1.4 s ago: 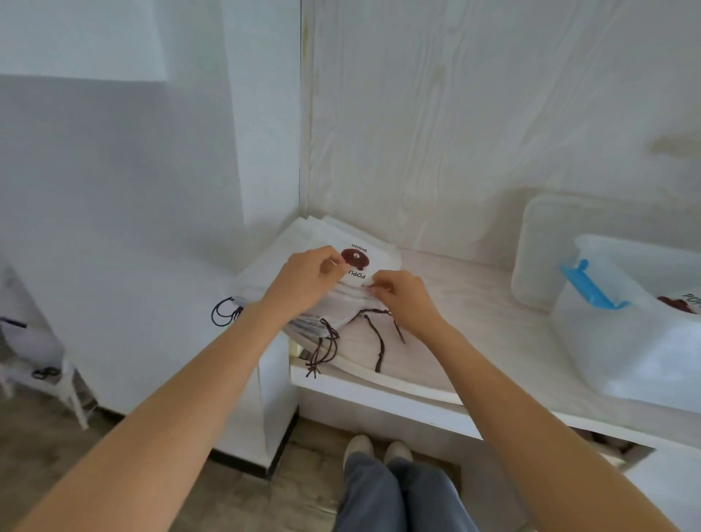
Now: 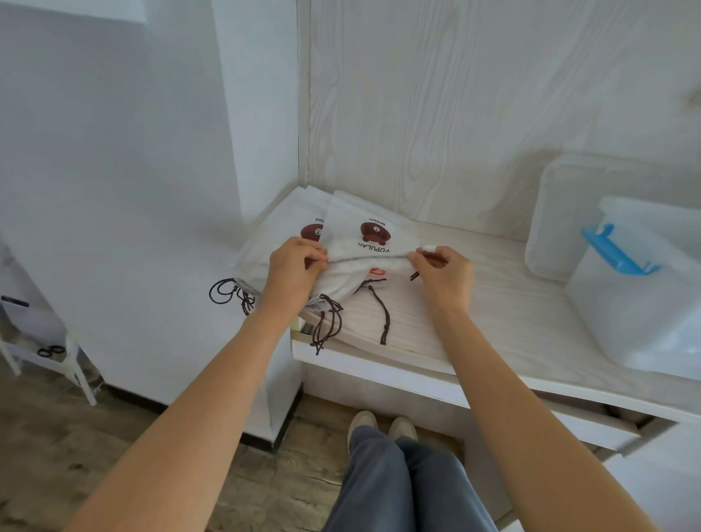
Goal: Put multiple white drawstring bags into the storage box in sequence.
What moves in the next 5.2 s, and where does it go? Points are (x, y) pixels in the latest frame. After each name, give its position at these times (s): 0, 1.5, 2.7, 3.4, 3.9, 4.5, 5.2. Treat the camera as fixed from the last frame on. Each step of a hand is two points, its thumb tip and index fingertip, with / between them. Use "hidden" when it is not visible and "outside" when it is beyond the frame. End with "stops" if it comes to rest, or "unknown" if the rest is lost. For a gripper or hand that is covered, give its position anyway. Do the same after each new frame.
white drawstring bag with bear print: (372, 236) (379, 235) (395, 234) (408, 236) (435, 227) (430, 225) (425, 226)
left hand: (323, 261)/(326, 257) (317, 234)/(330, 229) (324, 257)/(345, 249) (375, 242)/(378, 252) (418, 221)/(437, 227) (426, 215)/(447, 223) (420, 228)/(440, 221)
right hand: (412, 250)/(415, 251) (419, 263)/(423, 273) (445, 250)/(438, 250) (440, 267)/(436, 272) (433, 243)/(424, 237) (441, 258)/(445, 261) (430, 268)/(432, 270)

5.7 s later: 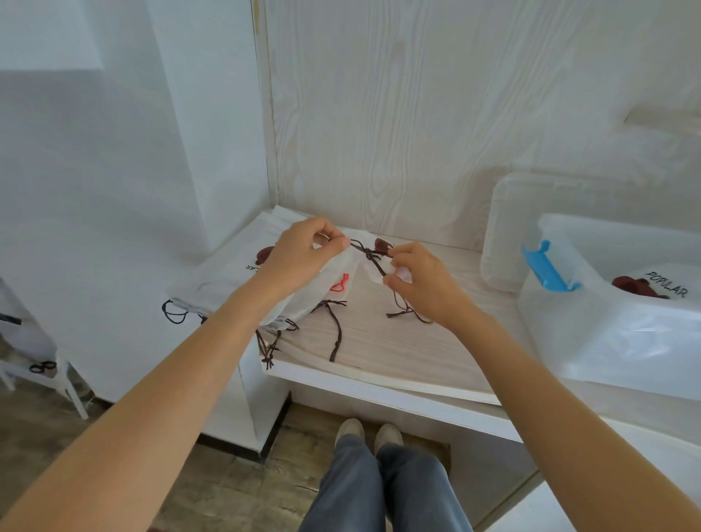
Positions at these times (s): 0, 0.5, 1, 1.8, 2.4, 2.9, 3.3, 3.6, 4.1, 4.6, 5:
white drawstring bag with bear print: (375, 255) (377, 260) (373, 255) (376, 274) (381, 277) (379, 282) (381, 283) (382, 283) (386, 278) (384, 278) (381, 280)
left hand: (349, 240)/(345, 248) (354, 222)/(351, 244) (349, 234)/(342, 263) (364, 211)/(362, 224) (376, 227)/(371, 233) (370, 252)/(373, 251) (358, 249)/(366, 248) (352, 250)/(370, 251) (366, 257)/(371, 258) stops
right hand: (385, 274)/(387, 271) (381, 272)/(380, 280) (403, 240)/(392, 242) (371, 260)/(369, 259) (364, 261)/(356, 267) (368, 255)/(364, 262) (372, 260)/(371, 254) (369, 259)/(370, 255) (374, 263)/(379, 250) (388, 272)/(385, 267) (365, 266)/(370, 263)

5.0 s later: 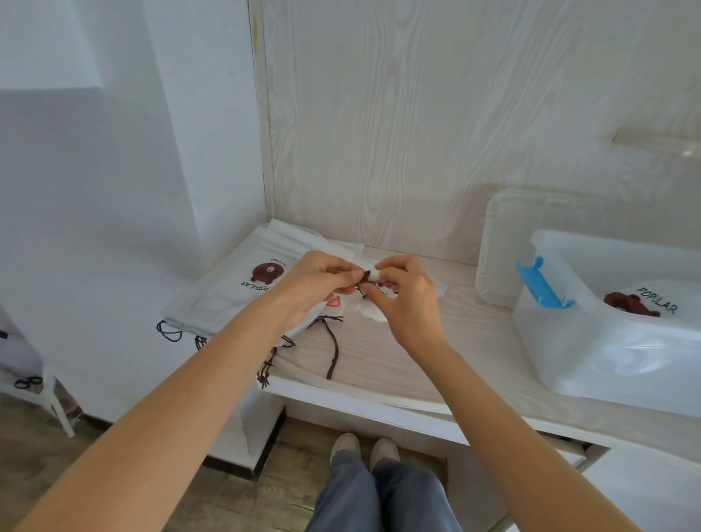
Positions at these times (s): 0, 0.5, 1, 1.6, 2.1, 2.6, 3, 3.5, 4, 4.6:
white drawstring bag with bear print: (378, 296) (374, 296) (378, 283) (377, 281) (411, 251) (537, 223) (693, 247) (687, 298) (671, 304) (671, 304)
left hand: (362, 274)/(367, 276) (362, 273)/(366, 273) (334, 266)/(337, 264) (339, 264)/(343, 263) (375, 229)/(359, 223) (476, 209)/(438, 171) outside/(607, 209) (656, 325)/(605, 289) (656, 225)/(647, 194) (292, 222)/(299, 216)
right hand: (362, 282)/(367, 279) (363, 280)/(368, 282) (402, 278)/(403, 282) (365, 283)/(371, 279) (431, 205)/(425, 207) (645, 196)/(679, 158) outside (692, 309)/(694, 270) (667, 255)/(661, 227) (346, 265)/(348, 235)

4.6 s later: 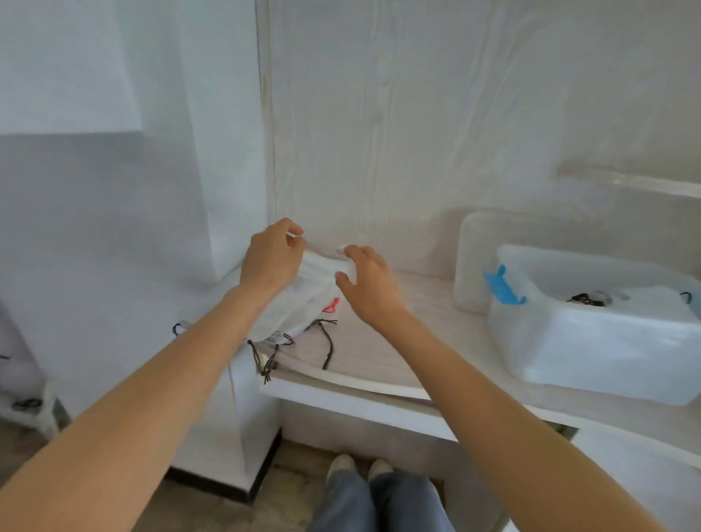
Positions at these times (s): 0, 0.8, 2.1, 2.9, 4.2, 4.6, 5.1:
white drawstring bag with bear print: (232, 287) (269, 305) (288, 269) (294, 278) (290, 284) (288, 283) (299, 300)
left hand: (296, 236)/(300, 231) (255, 345)/(270, 306) (241, 257)/(239, 256) (260, 237)/(255, 245) (260, 266)/(246, 274) (253, 262)/(244, 271) (281, 283)/(282, 297)
right hand: (340, 270)/(342, 247) (278, 303)/(283, 297) (327, 265)/(321, 268) (317, 255)/(311, 256) (336, 273)/(352, 286) (345, 274)/(355, 288) (323, 292)/(317, 307)

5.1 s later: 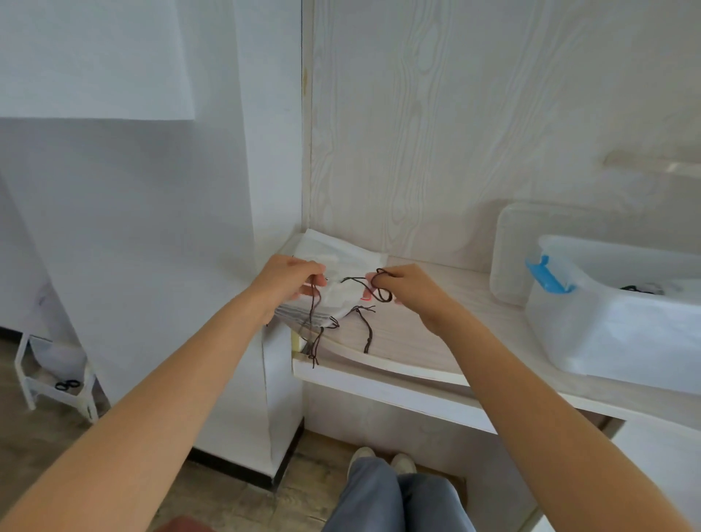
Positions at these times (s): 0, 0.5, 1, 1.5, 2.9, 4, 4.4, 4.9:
white drawstring bag with bear print: (337, 285) (353, 283) (356, 288) (363, 274) (339, 285) (340, 284) (329, 280) (331, 290)
left hand: (325, 266)/(327, 279) (347, 254)/(365, 259) (351, 257)/(366, 264) (359, 246)/(373, 249) (323, 259)/(336, 250) (290, 252)/(289, 269) (282, 260)/(282, 275) (288, 245)/(290, 260)
right hand: (367, 275)/(362, 290) (387, 301)/(355, 284) (369, 275)/(357, 282) (364, 274)/(349, 276) (360, 283)/(356, 287) (379, 272)/(380, 272) (369, 266)/(371, 266) (347, 248)/(347, 262)

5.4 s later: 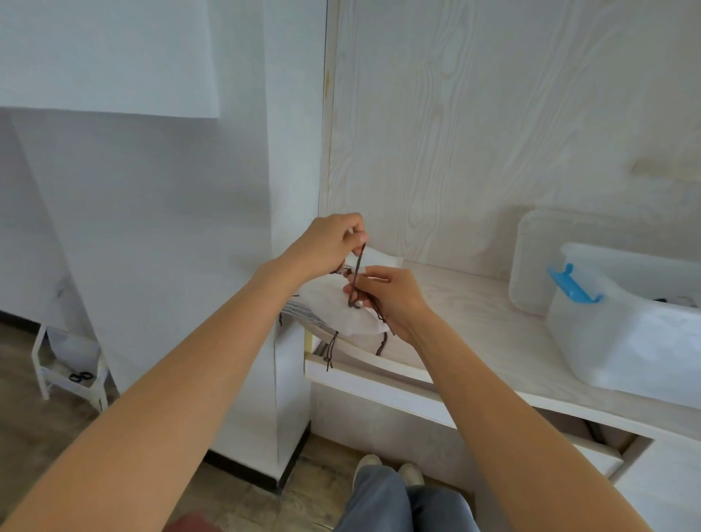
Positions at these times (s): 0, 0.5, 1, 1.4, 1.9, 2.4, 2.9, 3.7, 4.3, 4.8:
white drawstring bag with bear print: (342, 304) (344, 300) (350, 301) (354, 302) (360, 296) (361, 299) (360, 299) (354, 298) (360, 294) (364, 301)
left hand: (363, 231)/(361, 244) (374, 234)/(366, 242) (342, 246)/(356, 241) (358, 267)/(363, 269) (343, 263)/(364, 256) (355, 257)/(353, 254) (358, 261)/(361, 265) (355, 269)/(359, 274) (350, 267)/(350, 265) (340, 269)/(341, 272)
right hand: (350, 279)/(345, 280) (359, 285)/(361, 282) (356, 278)/(353, 276) (359, 269)/(361, 271) (360, 272)/(367, 266) (356, 273)/(363, 268) (358, 265)/(364, 266) (358, 272)/(362, 270) (378, 268)/(383, 275) (403, 286)/(400, 288)

